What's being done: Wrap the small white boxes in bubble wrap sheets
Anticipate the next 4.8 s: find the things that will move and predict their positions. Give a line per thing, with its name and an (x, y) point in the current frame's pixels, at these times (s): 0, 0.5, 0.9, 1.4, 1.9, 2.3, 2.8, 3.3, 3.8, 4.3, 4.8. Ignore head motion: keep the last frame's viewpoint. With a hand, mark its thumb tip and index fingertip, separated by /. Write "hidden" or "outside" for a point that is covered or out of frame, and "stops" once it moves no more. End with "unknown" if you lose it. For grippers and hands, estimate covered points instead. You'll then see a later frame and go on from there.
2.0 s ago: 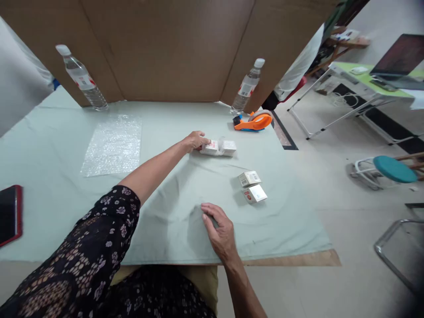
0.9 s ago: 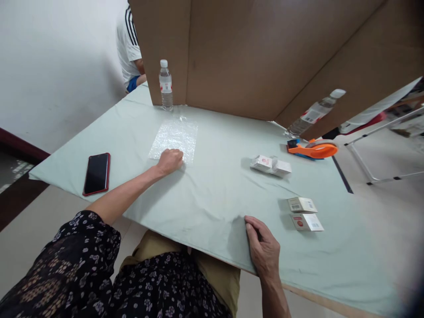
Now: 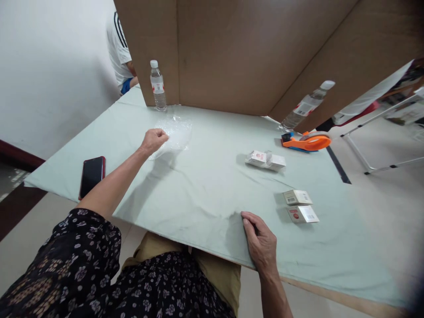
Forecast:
bubble wrap sheet: (172, 137) (200, 169) (206, 187) (210, 195) (210, 195) (210, 195) (210, 195) (210, 190) (213, 183) (212, 191) (210, 189)
small white box with red logo: (303, 215) (303, 215) (303, 215) (308, 220) (218, 193) (214, 195) (212, 195) (212, 194) (214, 195) (210, 206) (206, 206)
left hand: (166, 136)/(165, 139) (203, 193)/(206, 196) (223, 221)/(226, 223) (218, 240)/(221, 235) (202, 231)/(204, 227) (201, 231)/(203, 228) (195, 231)/(201, 225) (196, 224)/(197, 224) (207, 188)/(208, 188) (204, 199)/(205, 200) (203, 199)/(204, 200)
right hand: (246, 219)/(241, 214) (246, 219)/(242, 214) (257, 225)/(250, 218) (293, 213)/(307, 211) (213, 199)/(213, 185) (208, 200)/(210, 186) (213, 204)/(218, 185) (214, 228)/(208, 226) (223, 192)/(223, 194) (215, 200)/(215, 203) (208, 215)/(203, 207)

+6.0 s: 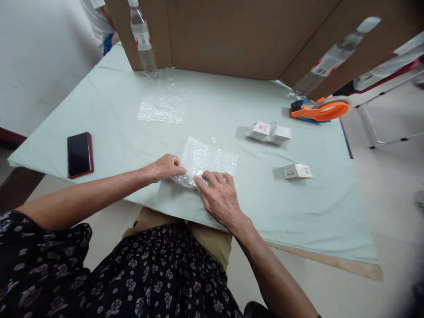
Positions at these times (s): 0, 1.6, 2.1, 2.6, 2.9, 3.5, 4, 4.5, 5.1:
bubble wrap sheet: (208, 164) (215, 173) (215, 173) (216, 173) (216, 174) (214, 172) (209, 167) stops
small white box with red logo: (199, 180) (209, 185) (209, 185) (210, 185) (210, 186) (212, 188) (210, 187) (205, 183) (209, 185)
left hand: (186, 173)/(179, 170) (200, 184)/(201, 185) (200, 184)/(202, 185) (199, 183)/(203, 184) (200, 182)/(203, 183) (201, 184)/(204, 184) (203, 185)/(205, 185) (203, 187)/(209, 175) (205, 184)/(212, 170)

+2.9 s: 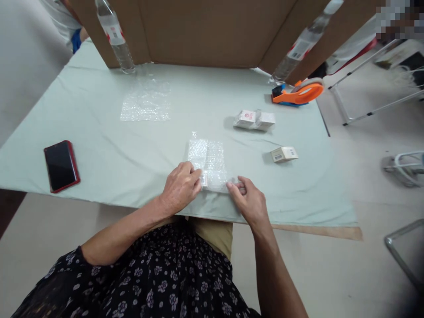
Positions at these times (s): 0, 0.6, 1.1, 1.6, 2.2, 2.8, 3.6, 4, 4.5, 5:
bubble wrap sheet: (209, 167) (207, 165) (201, 161) (198, 161) (200, 163) (201, 159) (201, 162) (201, 163) (201, 164) (203, 170)
left hand: (195, 178)/(197, 178) (196, 179)/(199, 179) (198, 180)/(200, 180) (199, 182)/(202, 169) (200, 179)/(205, 164) (201, 180)/(207, 170) (201, 179)/(205, 176) (201, 180)/(206, 176) (200, 181)/(206, 177) (199, 178)/(201, 174)
right hand: (227, 183)/(233, 179) (214, 176)/(224, 184) (206, 171)/(208, 176) (202, 183)/(197, 177) (213, 170)/(205, 166) (209, 166)/(201, 164) (197, 148)/(207, 150) (196, 147)/(204, 151) (195, 144)/(198, 150) (201, 154)/(198, 156)

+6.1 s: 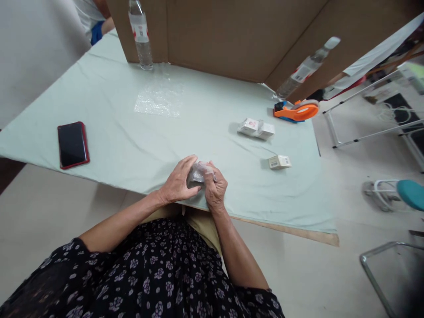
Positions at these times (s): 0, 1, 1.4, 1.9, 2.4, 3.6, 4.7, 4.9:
bubble wrap sheet: (200, 173) (202, 171) (201, 169) (198, 163) (196, 162) (195, 166) (198, 169) (198, 169)
small white box with red logo: (199, 175) (201, 173) (200, 172) (198, 165) (196, 162) (196, 166) (198, 168) (198, 169)
left hand: (197, 185)/(198, 160) (199, 176)/(202, 174) (197, 179)/(205, 172) (195, 162)/(196, 160) (197, 165)/(192, 142) (198, 166)/(196, 143) (201, 169)/(200, 147) (201, 168)/(201, 147)
right hand: (205, 170)/(199, 166) (206, 169)/(199, 164) (206, 167)/(200, 163) (196, 168)/(195, 155) (195, 166)/(195, 157) (197, 171)/(195, 157) (208, 156)/(207, 156) (202, 154)/(201, 154)

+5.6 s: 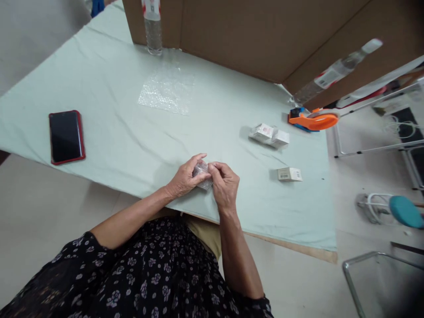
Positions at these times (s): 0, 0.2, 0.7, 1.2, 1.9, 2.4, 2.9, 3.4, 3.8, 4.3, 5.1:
bubble wrap sheet: (203, 175) (201, 178) (201, 178) (201, 176) (202, 177) (219, 146) (245, 127) stops
bubble wrap sheet: (166, 90) (166, 90) (166, 90) (166, 90) (166, 90) (166, 90) (166, 90) (166, 90) (167, 89) (185, 136) (207, 169)
small white box with red logo: (203, 175) (201, 178) (201, 178) (201, 176) (202, 177) (221, 146) (246, 127) stops
small white box with barcode: (289, 175) (289, 175) (289, 175) (289, 175) (289, 175) (289, 175) (289, 175) (289, 175) (289, 175) (289, 175) (248, 174)
left hand: (209, 174)/(207, 156) (205, 174)/(209, 161) (202, 178)/(203, 153) (204, 175)/(204, 155) (204, 175)/(205, 157) (220, 141)/(216, 129) (245, 120)/(238, 107) (242, 121)/(238, 107) (179, 115)/(181, 115) (193, 160)/(194, 163) (195, 198)/(198, 195)
right hand: (211, 165)/(207, 167) (210, 166)/(206, 167) (209, 167)/(205, 169) (208, 169)/(205, 172) (209, 174)/(204, 170) (244, 179)/(240, 173) (243, 187)/(238, 183) (243, 187)/(239, 182) (242, 185)/(239, 181) (261, 188)/(257, 183) (250, 181)/(258, 167)

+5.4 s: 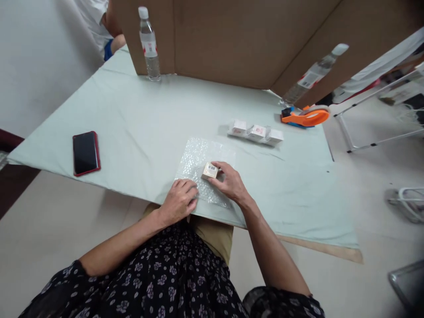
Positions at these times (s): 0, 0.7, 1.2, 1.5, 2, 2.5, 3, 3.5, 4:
bubble wrap sheet: (206, 170) (207, 164) (208, 161) (209, 161) (209, 167) (208, 164) (210, 163) (209, 163) (208, 168)
left hand: (194, 197)/(199, 194) (197, 184)/(199, 186) (201, 173)/(204, 174) (200, 174)/(203, 175) (195, 185)/(198, 187) (196, 181)/(199, 183) (200, 171)/(203, 173) (203, 167)/(204, 170) (202, 171)/(204, 173)
right hand: (209, 176)/(209, 163) (208, 179)/(207, 164) (216, 178)/(217, 180) (214, 177)/(216, 179) (209, 180)/(206, 165) (207, 178)/(203, 165) (217, 178)/(215, 165) (215, 173)/(217, 176) (215, 175)/(216, 179)

